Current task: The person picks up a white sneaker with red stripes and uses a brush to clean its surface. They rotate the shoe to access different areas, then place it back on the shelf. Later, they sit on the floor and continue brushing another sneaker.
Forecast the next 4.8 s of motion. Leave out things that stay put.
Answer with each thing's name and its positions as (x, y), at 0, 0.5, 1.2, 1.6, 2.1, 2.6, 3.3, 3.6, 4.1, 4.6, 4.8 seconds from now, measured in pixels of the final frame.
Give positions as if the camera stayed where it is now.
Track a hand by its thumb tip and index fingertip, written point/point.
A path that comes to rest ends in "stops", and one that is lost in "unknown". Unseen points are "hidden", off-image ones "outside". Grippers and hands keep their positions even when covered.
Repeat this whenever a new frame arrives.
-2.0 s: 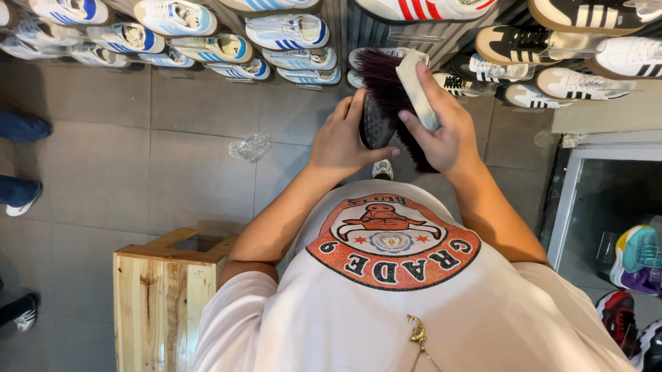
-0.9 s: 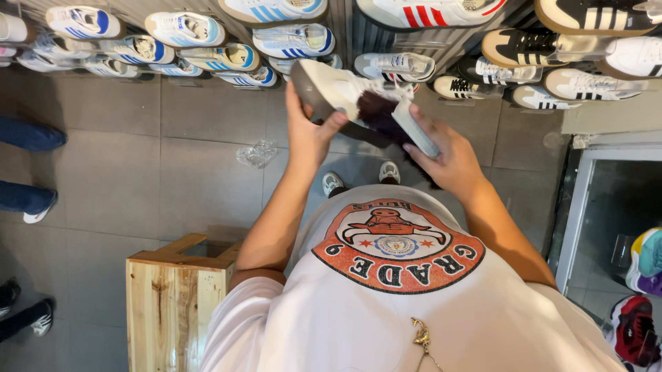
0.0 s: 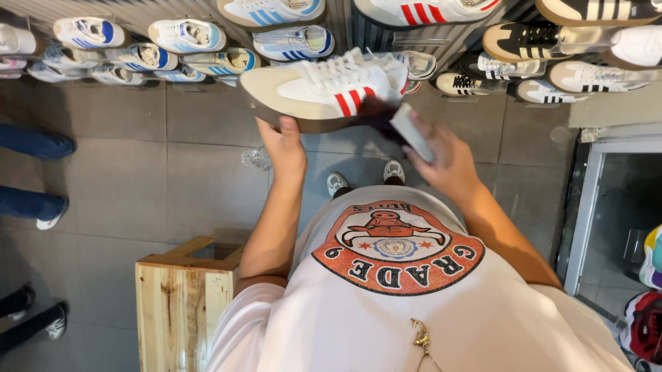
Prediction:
hand brush with dark bristles: (405, 131) (456, 124) (451, 123) (423, 103) (464, 109) (411, 113) (448, 119) (430, 110) (391, 101) (456, 99) (423, 112)
white sneaker with red stripes: (326, 93) (311, 97) (302, 120) (313, 118) (313, 124) (324, 125) (317, 132) (324, 132) (322, 129) (317, 132) (323, 132)
left hand: (292, 121)/(260, 94) (223, 120)/(242, 90) (219, 129)/(245, 98) (233, 133)/(248, 108) (232, 137)/(245, 113) (262, 143)/(268, 120) (239, 139)/(254, 112) (247, 135)/(262, 111) (256, 132)/(268, 113) (246, 136)/(257, 111) (246, 135)/(261, 111)
right hand: (409, 156)/(415, 118) (449, 142)/(493, 100) (451, 138)/(456, 112) (423, 135)/(397, 125) (442, 149)/(434, 132) (393, 164)/(390, 143) (443, 147)/(433, 122) (420, 139)/(413, 119) (386, 156)/(386, 141) (434, 122)/(424, 109) (412, 142)/(400, 123)

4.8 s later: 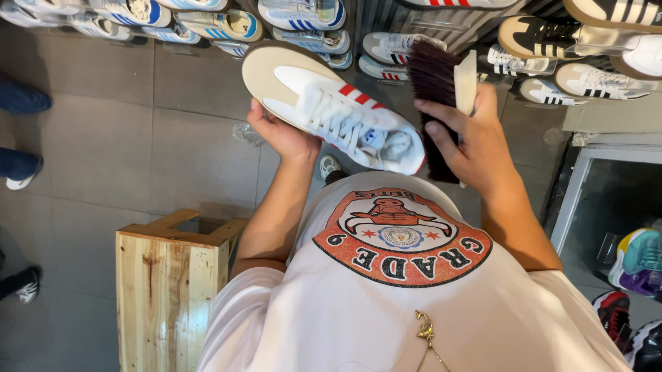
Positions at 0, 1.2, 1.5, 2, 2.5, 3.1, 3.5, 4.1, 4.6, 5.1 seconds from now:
hand brush with dark bristles: (447, 98) (429, 136) (418, 125) (420, 124) (400, 129) (394, 124) (400, 122) (412, 110) (428, 75) (436, 149)
white sneaker with red stripes: (333, 110) (268, 105) (280, 101) (286, 107) (323, 117) (334, 111) (350, 112) (318, 100) (336, 109) (322, 121)
left hand: (252, 105)/(269, 80) (199, 91)/(218, 64) (199, 100)/(221, 72) (218, 101)/(252, 75) (286, 104)/(311, 93) (309, 99)/(333, 100) (300, 106)/(336, 108) (290, 113)/(331, 99) (294, 122)/(348, 122) (290, 130)/(327, 122)
right hand: (430, 129)/(421, 107) (408, 147)/(391, 117) (418, 142)/(438, 94) (417, 129)/(441, 82) (401, 139)/(411, 92) (398, 143)/(404, 100) (401, 139)/(409, 94) (409, 130)/(432, 81) (421, 94)/(432, 50) (435, 157)/(436, 141)

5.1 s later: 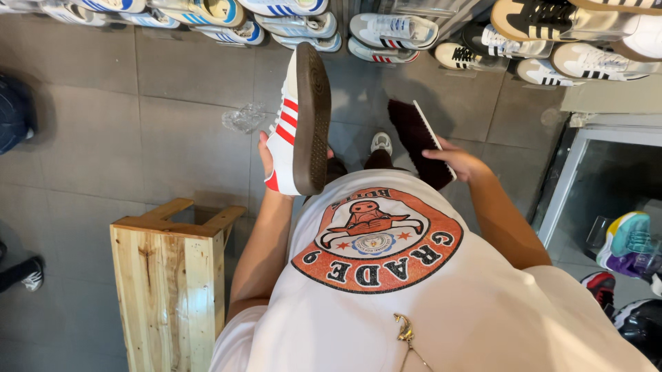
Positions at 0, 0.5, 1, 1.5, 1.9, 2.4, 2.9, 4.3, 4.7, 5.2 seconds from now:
hand brush with dark bristles: (424, 142) (418, 48) (422, 29) (427, 12) (411, 26) (431, 18) (466, 172) (450, 159) (406, 120) (368, 108)
white sneaker with red stripes: (300, 122) (319, 120) (343, 133) (353, 118) (375, 117) (385, 105) (422, 11) (420, 1) (412, 10) (410, 14)
left hand: (266, 133)/(306, 122) (293, 133)/(322, 127) (316, 150)/(337, 144) (331, 136)/(335, 130) (360, 136)/(368, 138) (375, 116)/(382, 119) (429, 2)/(425, 11) outside outside (372, 8)/outside
right hand: (422, 151)/(425, 132) (428, 84)/(431, 52) outside (448, 31)/(437, 15) (438, 36)/(420, 16) (454, 18)/(461, 1) (476, 189)/(478, 175) (454, 177)/(462, 165) (417, 139)/(420, 122) (378, 122)/(376, 108)

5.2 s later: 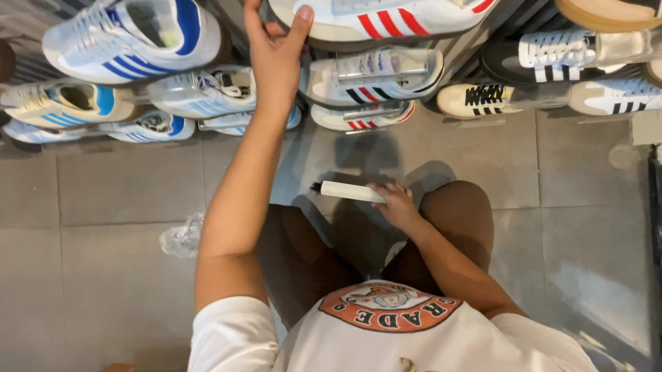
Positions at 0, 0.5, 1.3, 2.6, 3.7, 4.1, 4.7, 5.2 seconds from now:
hand brush with dark bristles: (354, 192) (346, 194) (346, 202) (364, 192) (389, 180) (347, 206) (351, 200) (367, 200)
white sneaker with red stripes: (385, 19) (382, 48) (347, 57) hidden hidden hidden hidden hidden
white sneaker with black and red stripes: (372, 77) (372, 77) (379, 97) (311, 197) (298, 212) (284, 216) (282, 220) (281, 204)
left hand: (304, 19)/outside (313, 51)/(277, 26) (355, 124)/(339, 112) (278, 232)/(256, 196) (270, 232)/(242, 193) (231, 213)/(223, 197) (228, 215)/(222, 203) (222, 199)/(219, 190)
right hand: (373, 210)/(366, 190) (363, 211)/(356, 191) (355, 219)/(352, 196) (386, 229)/(379, 206) (409, 215)/(401, 184) (380, 234)/(363, 216) (379, 230)/(367, 208) (394, 231)/(389, 206)

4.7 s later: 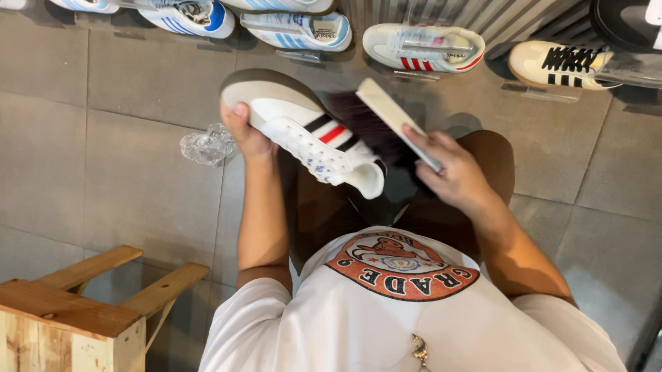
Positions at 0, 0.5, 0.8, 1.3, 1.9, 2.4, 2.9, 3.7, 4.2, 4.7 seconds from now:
hand brush with dark bristles: (391, 126) (409, 131) (433, 138) (432, 109) (432, 106) (355, 144) (432, 116) (401, 136) (469, 51) hidden
white sneaker with black and red stripes: (304, 132) (307, 112) (298, 99) (349, 98) (339, 102) (341, 92) (328, 115) (298, 122) (316, 136) (321, 145)
left hand: (244, 105)/(240, 91) (241, 85)/(239, 76) (223, 88)/(231, 81) (290, 120)/(298, 118) (288, 133)/(294, 136) (284, 135)/(297, 134) (256, 137)/(264, 123) (229, 136)/(247, 119) (253, 139)/(263, 122) (259, 145)/(268, 123)
right hand: (414, 169)/(408, 139) (431, 174)/(434, 143) (447, 177)/(446, 140) (428, 151)/(444, 117) (436, 149)/(435, 122) (383, 184)/(376, 169) (437, 156)/(449, 120) (409, 175)/(415, 141) (478, 98)/(491, 57) unknown

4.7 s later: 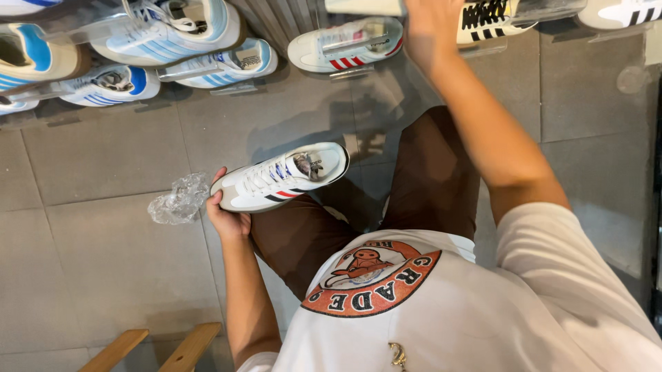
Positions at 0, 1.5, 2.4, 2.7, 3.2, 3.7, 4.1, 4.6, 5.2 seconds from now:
hand brush with dark bristles: hidden (356, 147) (364, 140) (334, 144) (313, 142) (371, 107) (317, 170) (354, 122) (369, 104)
white sneaker with black and red stripes: (279, 178) (343, 4) (338, 15) (338, 15) hidden hidden hidden hidden hidden
pale grey sneaker with red stripes: (345, 46) (345, 46) (351, 69) (340, 104) (292, 135) (300, 141) (317, 139) (305, 143) (313, 150)
left hand: (219, 198)/(222, 172) outside (327, 80)/(311, 87) (307, 139)/(298, 136) (281, 168)/(273, 171) (296, 174)/(267, 156) (313, 172)/(304, 159) (306, 194)/(295, 162) (300, 201)/(276, 170)

